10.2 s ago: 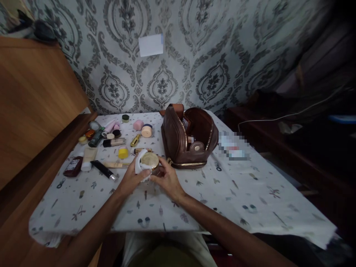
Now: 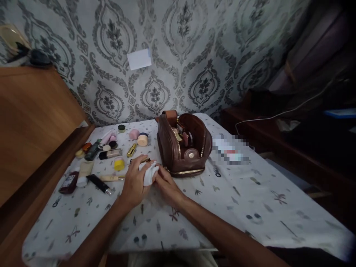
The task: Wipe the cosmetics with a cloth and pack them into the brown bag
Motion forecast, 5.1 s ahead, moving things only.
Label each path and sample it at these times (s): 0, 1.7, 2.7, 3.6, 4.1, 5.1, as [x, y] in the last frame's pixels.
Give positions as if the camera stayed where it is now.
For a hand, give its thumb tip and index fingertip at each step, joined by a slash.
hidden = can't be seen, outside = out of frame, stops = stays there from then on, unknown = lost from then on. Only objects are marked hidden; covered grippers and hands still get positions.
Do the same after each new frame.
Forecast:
white wiping cloth: [149, 174] [138, 186] [141, 193] [139, 184] [140, 181] [139, 186]
frosted jar with gold lid: [151, 170] [147, 176] [153, 159] [180, 141] [179, 141] [183, 148]
left hand: [154, 174]/[155, 163] [134, 158]/[148, 160] [147, 167]/[151, 170] [147, 164]/[150, 170] stops
right hand: [151, 173]/[146, 163] [143, 190]/[143, 165] [158, 174]/[157, 154] [185, 145]/[179, 142] [183, 146]/[178, 141] [195, 166]/[187, 158]

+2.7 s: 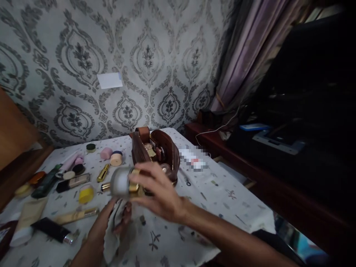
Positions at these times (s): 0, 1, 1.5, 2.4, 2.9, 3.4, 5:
white wiping cloth: [115, 225] [111, 214] [112, 210] [112, 217] [110, 204] [108, 202] [99, 198]
frosted jar with gold lid: [125, 182] [153, 156] [153, 156] [157, 164] stops
beige foundation bottle: [80, 180] [80, 180] [80, 180] [80, 180] [80, 180] [80, 180] [108, 190]
black square bottle cap: [62, 186] [62, 186] [62, 186] [62, 186] [62, 186] [62, 186] [111, 208]
left hand: [121, 190]/[126, 193] [120, 187]/[124, 193] [121, 188]/[123, 192] [122, 185]/[124, 190] [120, 188]/[119, 182] [117, 187]/[116, 196] [107, 180]/[101, 181]
right hand: [131, 199]/[128, 177] [157, 160]/[152, 157] [156, 161]/[151, 157] [167, 181]/[160, 173] [162, 176]/[157, 166] [154, 188]/[150, 181] [114, 220]/[115, 195]

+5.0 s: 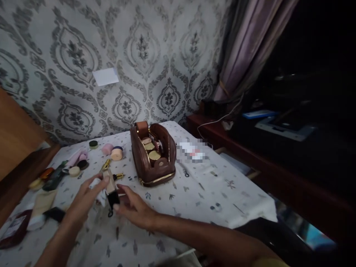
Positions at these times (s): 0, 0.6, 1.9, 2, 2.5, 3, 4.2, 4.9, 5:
white wiping cloth: [98, 189] [118, 187] [115, 195] [115, 194] [112, 192] [116, 192] [109, 214] [110, 205] [107, 206]
beige foundation bottle: [110, 182] [119, 191] [122, 198] [122, 198] hidden hidden [120, 204] stops
black square bottle cap: [113, 199] [125, 208] [131, 194] [132, 194] [131, 188] [129, 190] [121, 190] [125, 189] [122, 191]
left hand: [104, 173]/[101, 174] [119, 185]/[120, 178] [112, 181]/[120, 185] [114, 184]/[122, 182] [115, 186]/[114, 183] [114, 185]/[120, 188] [115, 209]/[114, 196] [108, 207]/[111, 202] [106, 207]/[107, 197]
right hand: [111, 208]/[114, 187] [121, 191]/[115, 204] [116, 206]/[121, 193] [117, 206]/[121, 193] [119, 201]/[124, 182] [115, 205]/[123, 194] [114, 211]/[114, 200] [113, 217]/[115, 198] [113, 216]/[115, 202]

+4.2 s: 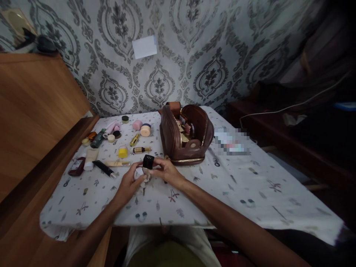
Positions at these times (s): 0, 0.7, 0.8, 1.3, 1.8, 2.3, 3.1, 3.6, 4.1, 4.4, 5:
white wiping cloth: [140, 176] [142, 170] [140, 170] [147, 169] [143, 175] [151, 168] [146, 163] [132, 176] [124, 172] [128, 179] [133, 186]
beige foundation bottle: [147, 172] [149, 173] [147, 174] [149, 175] [150, 169] [151, 178] [154, 182] [150, 178] [150, 177] [151, 174] [150, 178]
black square bottle cap: [148, 162] [152, 162] [149, 163] [153, 162] [153, 159] [155, 160] [146, 168] [141, 173] [131, 169] [134, 171] [139, 172]
left hand: [146, 173]/[144, 164] [141, 170]/[143, 168] [139, 170]/[140, 163] [143, 170]/[148, 168] [139, 177]/[143, 170] [145, 171]/[152, 163] [147, 170]/[153, 161] [141, 158]/[136, 169] [131, 158]/[129, 168] [130, 156]/[131, 170] [135, 158]/[134, 172]
right hand: [147, 174]/[146, 166] [146, 179]/[146, 165] [146, 178]/[146, 168] [144, 179]/[149, 167] [148, 174]/[146, 166] [148, 175]/[149, 164] [147, 171]/[146, 177] [143, 183]/[145, 180] [146, 181]/[143, 167] [145, 172]/[145, 175] [144, 181]/[139, 170]

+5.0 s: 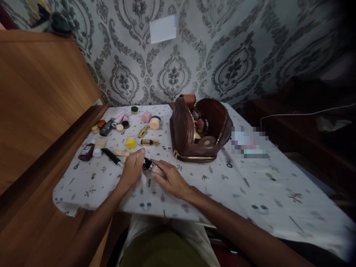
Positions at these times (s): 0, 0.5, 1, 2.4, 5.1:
white wiping cloth: [140, 177] [156, 157] [144, 175] [157, 170] hidden
beige foundation bottle: [157, 171] [160, 172] [157, 174] [156, 172] [211, 120]
black square bottle cap: [147, 163] [147, 163] [147, 162] [158, 154] hidden
left hand: [145, 150]/[142, 163] [155, 162]/[158, 156] [144, 146]/[159, 157] [163, 187]/[159, 156] unknown
right hand: [152, 173]/[147, 161] [153, 171]/[152, 168] [153, 167]/[156, 166] [158, 161]/[159, 154] [220, 124]/[216, 125]

